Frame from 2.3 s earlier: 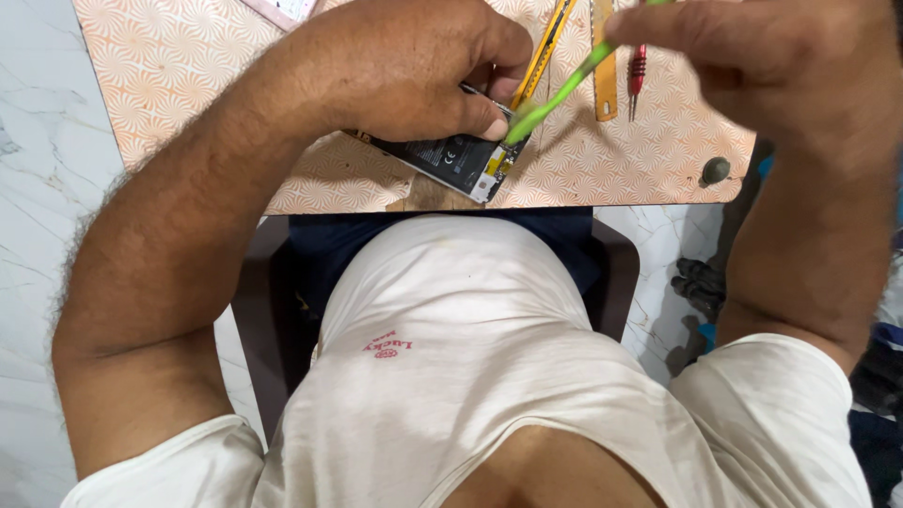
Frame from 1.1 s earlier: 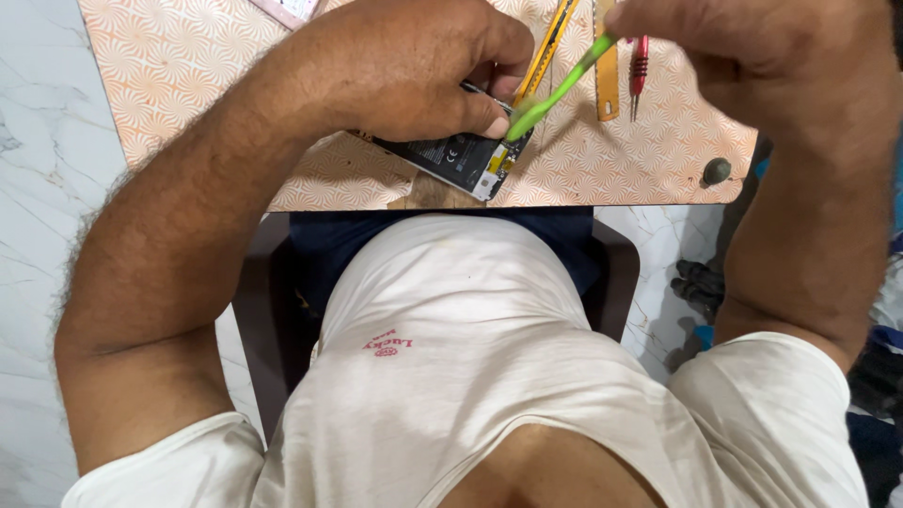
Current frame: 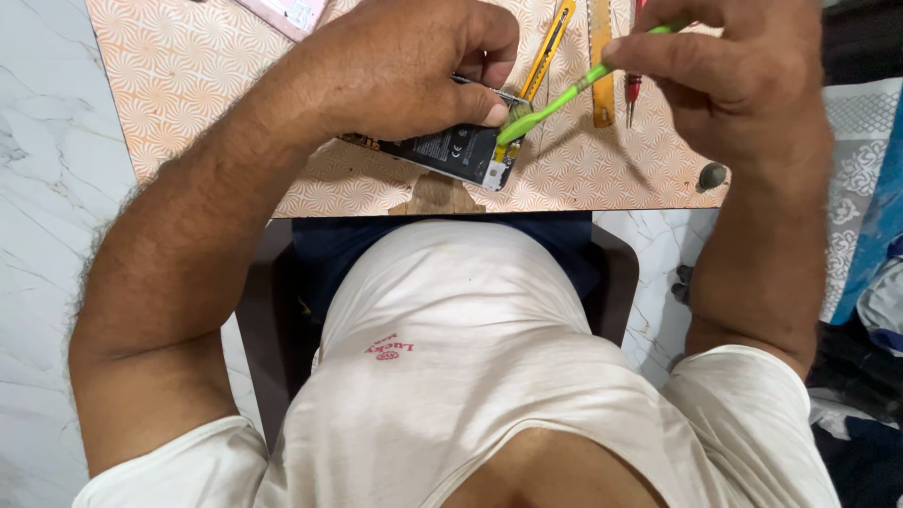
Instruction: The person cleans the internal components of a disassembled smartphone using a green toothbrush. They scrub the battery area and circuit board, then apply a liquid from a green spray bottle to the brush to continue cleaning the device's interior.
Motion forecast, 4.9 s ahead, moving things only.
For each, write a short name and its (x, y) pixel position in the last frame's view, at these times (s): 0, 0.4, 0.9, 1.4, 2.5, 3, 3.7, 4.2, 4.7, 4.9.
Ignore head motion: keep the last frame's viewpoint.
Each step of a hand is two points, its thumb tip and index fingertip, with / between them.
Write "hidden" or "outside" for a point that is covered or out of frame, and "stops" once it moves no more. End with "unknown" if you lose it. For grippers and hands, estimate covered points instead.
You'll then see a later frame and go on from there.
opened black smartphone: (443, 135) (446, 132) (493, 109) (488, 129) (501, 140) (497, 185) (475, 221) stops
green toothbrush: (595, 75) (645, 36) (667, 53) (665, 38) (629, 39) (625, 60) (581, 115) stops
left hand: (500, 115)/(479, 89) (502, 108)/(478, 87) (515, 61)/(522, 43) (499, 66)/(515, 60) (510, 73)/(509, 89) (492, 130)/(498, 132) (471, 167)/(467, 180) stops
right hand: (630, 46)/(614, 54) (660, 62)/(673, 29) (561, 103)/(557, 62) (563, 91)/(559, 81) (537, 82)/(539, 74) (528, 119)/(524, 108) (503, 167)/(495, 151) (495, 164)/(497, 157) (500, 167)/(497, 157) (504, 170)/(498, 157)

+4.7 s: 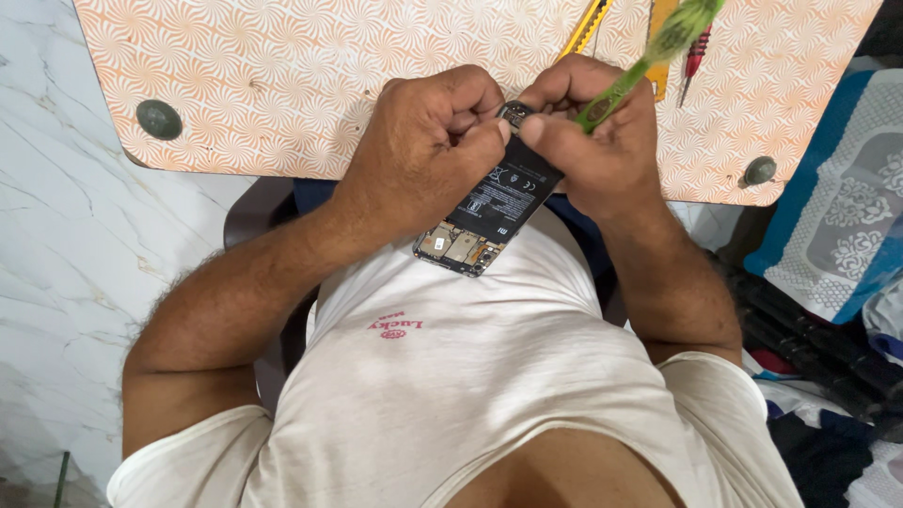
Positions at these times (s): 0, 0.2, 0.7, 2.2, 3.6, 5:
green toothbrush: (636, 72) (636, 74) (627, 80) (625, 85) (616, 84) (607, 87)
left hand: (499, 127)/(493, 143) (498, 126)/(492, 143) (493, 127)/(491, 142) (496, 134)/(493, 149) (493, 145)/(483, 155) (487, 146)/(481, 161)
right hand: (532, 125)/(530, 111) (536, 129)/(532, 112) (532, 129)/(530, 117) (527, 133)/(532, 124) (527, 138)/(534, 128) (522, 143)/(533, 130)

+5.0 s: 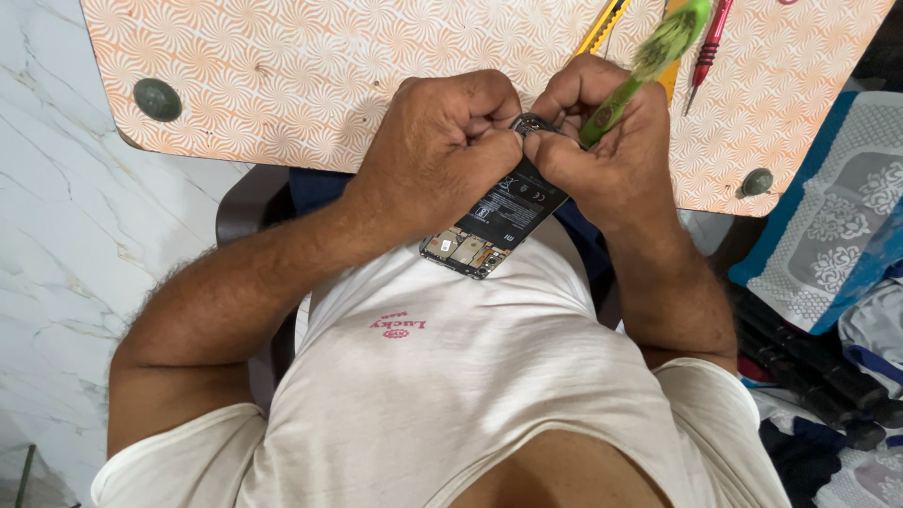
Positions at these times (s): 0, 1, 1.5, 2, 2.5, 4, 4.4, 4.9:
green toothbrush: (629, 86) (643, 91) (647, 94) (649, 92) (639, 101) (646, 121) (636, 123) (625, 113)
left hand: (503, 140)/(496, 155) (508, 144)/(504, 154) (504, 145)/(510, 149) (523, 124)/(502, 136) (510, 128)/(504, 135) (503, 114)/(502, 119) (508, 120)/(502, 124) (499, 122)/(504, 129)

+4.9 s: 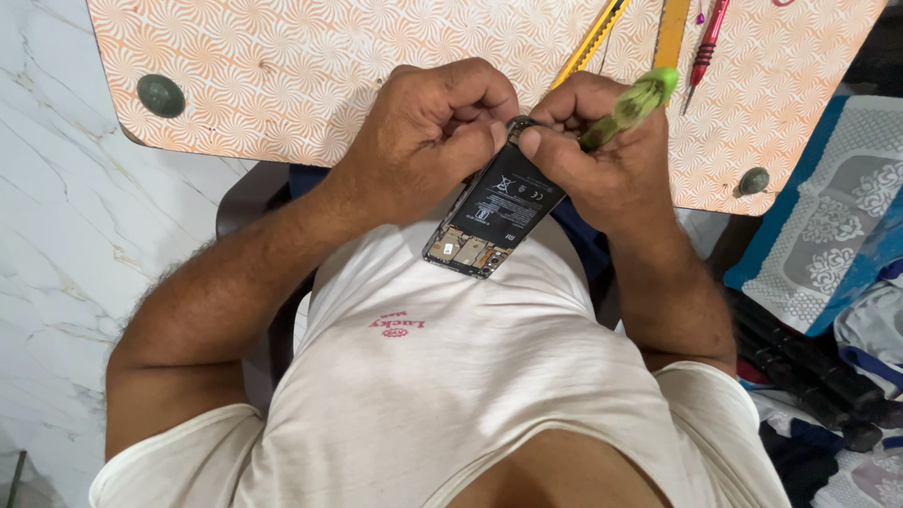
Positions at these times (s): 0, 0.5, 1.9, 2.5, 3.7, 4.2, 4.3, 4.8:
right hand: (530, 135)/(541, 139) (527, 136)/(539, 140) (532, 158)/(529, 142) (526, 145)/(534, 141) (520, 140)/(532, 140) (522, 137)/(534, 142) (521, 137)/(534, 141) (530, 157)/(531, 137)

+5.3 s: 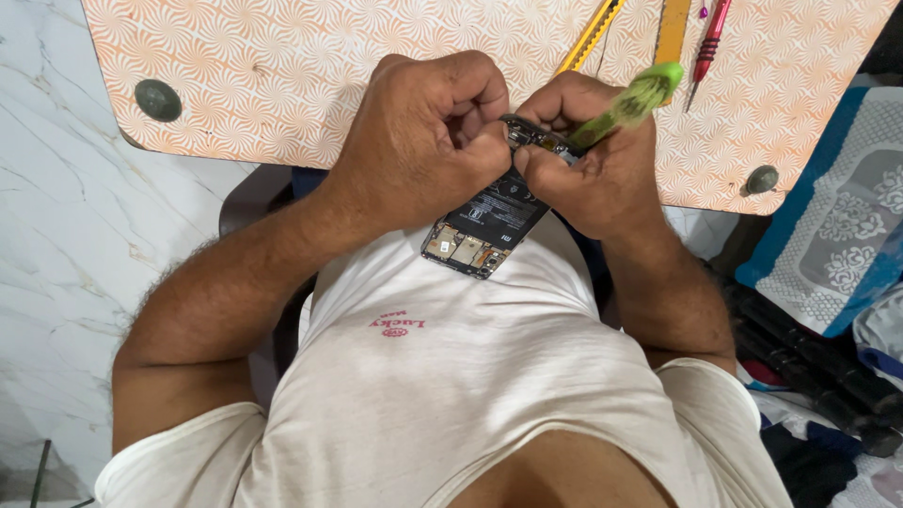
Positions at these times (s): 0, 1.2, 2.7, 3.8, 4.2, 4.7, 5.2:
green toothbrush: (611, 120) (604, 141) (608, 116) (620, 122) (652, 118) (627, 122) (656, 125)
left hand: (493, 128)/(483, 137) (503, 139)/(488, 148) (501, 159)/(494, 151) (508, 134)/(496, 140) (508, 129)/(495, 139) (504, 133)/(490, 143) (491, 134)/(486, 142)
right hand: (529, 153)/(530, 138) (525, 142)/(538, 144) (529, 132)/(547, 138) (534, 144)/(539, 149) (554, 152)/(538, 133) (534, 147)/(533, 147) (550, 161)/(536, 143)

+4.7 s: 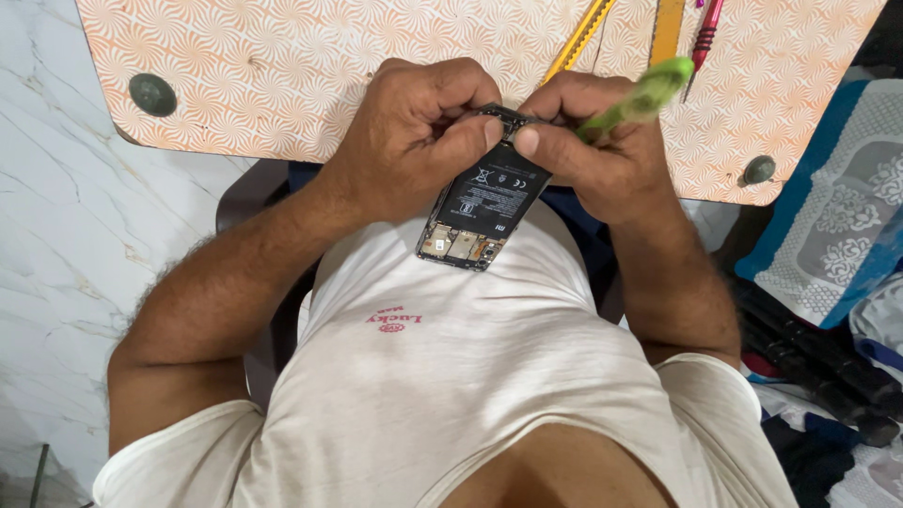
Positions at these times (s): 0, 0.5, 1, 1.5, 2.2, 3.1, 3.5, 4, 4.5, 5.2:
opened black smartphone: (488, 189) (484, 190) (538, 164) (524, 138) (528, 118) (519, 50) (521, 56) (515, 47) (518, 46) (508, 47)
green toothbrush: (618, 113) (647, 116) (703, 184) (680, 178) (732, 170) (637, 115) (626, 115) (630, 102) (617, 113) (630, 103)
left hand: (497, 126)/(484, 137) (484, 127)/(480, 136) (519, 195)/(510, 142) (557, 146)/(571, 45) (545, 134)/(599, 27) (537, 43)/outside (539, 46)/outside (535, 53)/outside (529, 42)/outside (541, 37)/outside
right hand: (527, 140)/(526, 140) (544, 154)/(529, 137) (574, 158)/(568, 132) (562, 124)/(566, 101) (593, 105)/(632, 56) (637, 127)/(641, 100) (630, 120)/(630, 93) (618, 117)/(616, 90) (622, 112)/(622, 84) (617, 115)/(617, 93)

